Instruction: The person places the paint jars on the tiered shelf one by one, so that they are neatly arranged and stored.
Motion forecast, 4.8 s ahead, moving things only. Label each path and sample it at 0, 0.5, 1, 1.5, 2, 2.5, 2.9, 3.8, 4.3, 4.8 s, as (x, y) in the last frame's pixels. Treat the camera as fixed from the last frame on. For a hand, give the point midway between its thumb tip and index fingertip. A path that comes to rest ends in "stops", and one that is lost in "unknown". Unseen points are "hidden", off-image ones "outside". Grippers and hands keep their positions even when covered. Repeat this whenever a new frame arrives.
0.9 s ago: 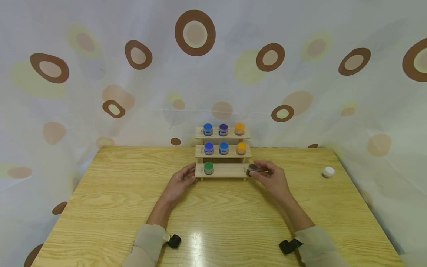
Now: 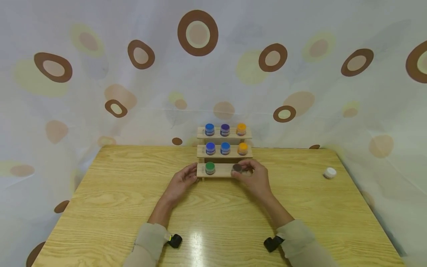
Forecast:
paint jar with dark brown lid: (237, 170) (227, 169) stops
right hand: (239, 167) (231, 167) (228, 166) (231, 168) (248, 165) (273, 163) (291, 162) (323, 169) (335, 171) unknown

